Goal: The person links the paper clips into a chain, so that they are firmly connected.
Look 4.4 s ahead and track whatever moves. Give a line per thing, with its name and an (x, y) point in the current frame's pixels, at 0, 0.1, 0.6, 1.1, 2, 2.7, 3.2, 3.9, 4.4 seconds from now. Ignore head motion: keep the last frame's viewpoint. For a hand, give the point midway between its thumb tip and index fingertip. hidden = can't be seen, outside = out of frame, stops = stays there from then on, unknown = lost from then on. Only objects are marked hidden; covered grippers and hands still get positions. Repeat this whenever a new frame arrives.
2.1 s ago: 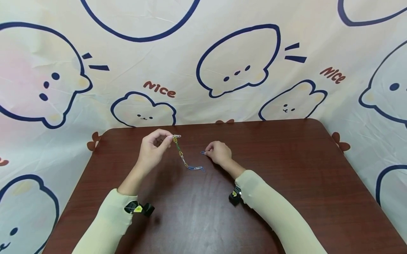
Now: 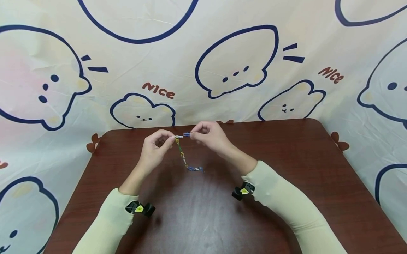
multicolored paper clip chain: (183, 157) (184, 157) (184, 157) (184, 157) (186, 158) (193, 156) (193, 156) (187, 157) (178, 159)
blue paper clip: (187, 134) (184, 134) (181, 136) (185, 139) (189, 136) (190, 135) (188, 136) (181, 133) (171, 135)
left hand: (171, 137) (171, 138) (172, 138) (172, 138) (175, 142) (179, 137) (182, 137) (174, 135) (163, 136)
right hand: (186, 135) (183, 135) (180, 136) (183, 139) (188, 135) (188, 135) (187, 136) (192, 146) (198, 160)

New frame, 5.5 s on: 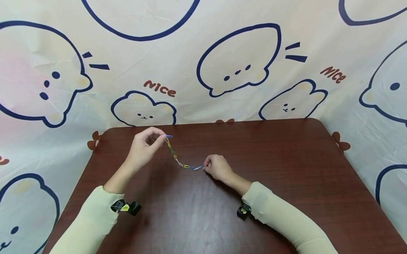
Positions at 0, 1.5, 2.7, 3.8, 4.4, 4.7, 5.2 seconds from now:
multicolored paper clip chain: (177, 160) (181, 162) (194, 157) (210, 152) (211, 152) (211, 151) (214, 152)
blue paper clip: (169, 136) (170, 137) (180, 137) (205, 133) (208, 134) (207, 134) (211, 136)
left hand: (162, 137) (163, 138) (172, 136) (198, 133) (200, 134) (199, 134) (203, 135)
right hand: (200, 168) (201, 162) (209, 145) (207, 132) (207, 134) (210, 136) (214, 135)

